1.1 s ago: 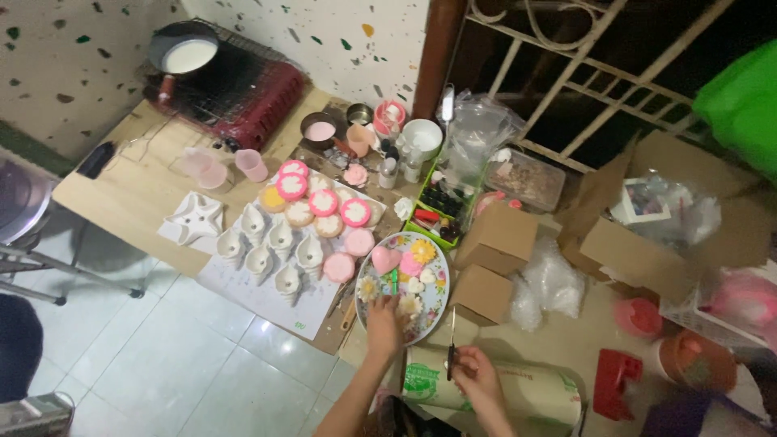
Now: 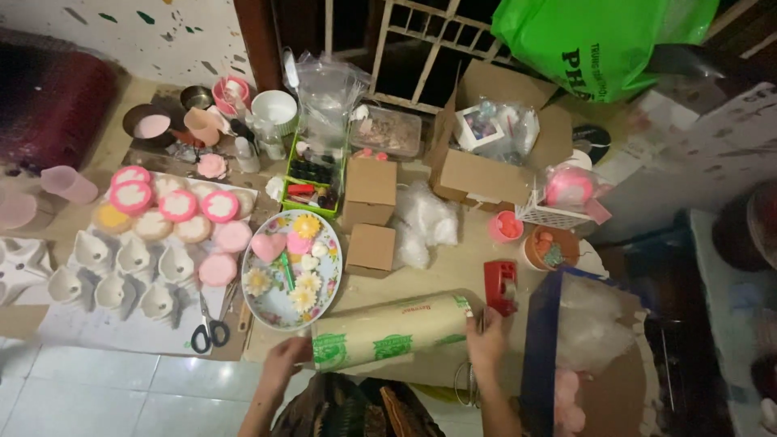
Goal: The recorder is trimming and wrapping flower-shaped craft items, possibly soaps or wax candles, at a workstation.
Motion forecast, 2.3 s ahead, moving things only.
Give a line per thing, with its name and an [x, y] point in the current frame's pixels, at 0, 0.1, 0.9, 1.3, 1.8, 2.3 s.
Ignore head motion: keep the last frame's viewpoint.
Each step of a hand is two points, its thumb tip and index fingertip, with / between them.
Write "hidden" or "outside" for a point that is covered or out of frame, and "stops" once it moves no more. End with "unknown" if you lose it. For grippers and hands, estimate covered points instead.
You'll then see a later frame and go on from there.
roll of plastic wrap with green print: [391, 331] [392, 331] [403, 321] stops
small white flower piece: [319, 249] [319, 249] [319, 249] [355, 328] [356, 346] [343, 329]
left hand: [300, 345]/[309, 344] [313, 350]/[318, 348] [333, 326]/[331, 321] [347, 331]/[348, 326] [354, 345]/[351, 346] [341, 326]/[339, 331]
right hand: [471, 315]/[488, 306] [452, 318]/[464, 304] [352, 309]/[346, 295] [318, 258]/[305, 251] [307, 254]/[300, 251] [311, 257]/[304, 248]

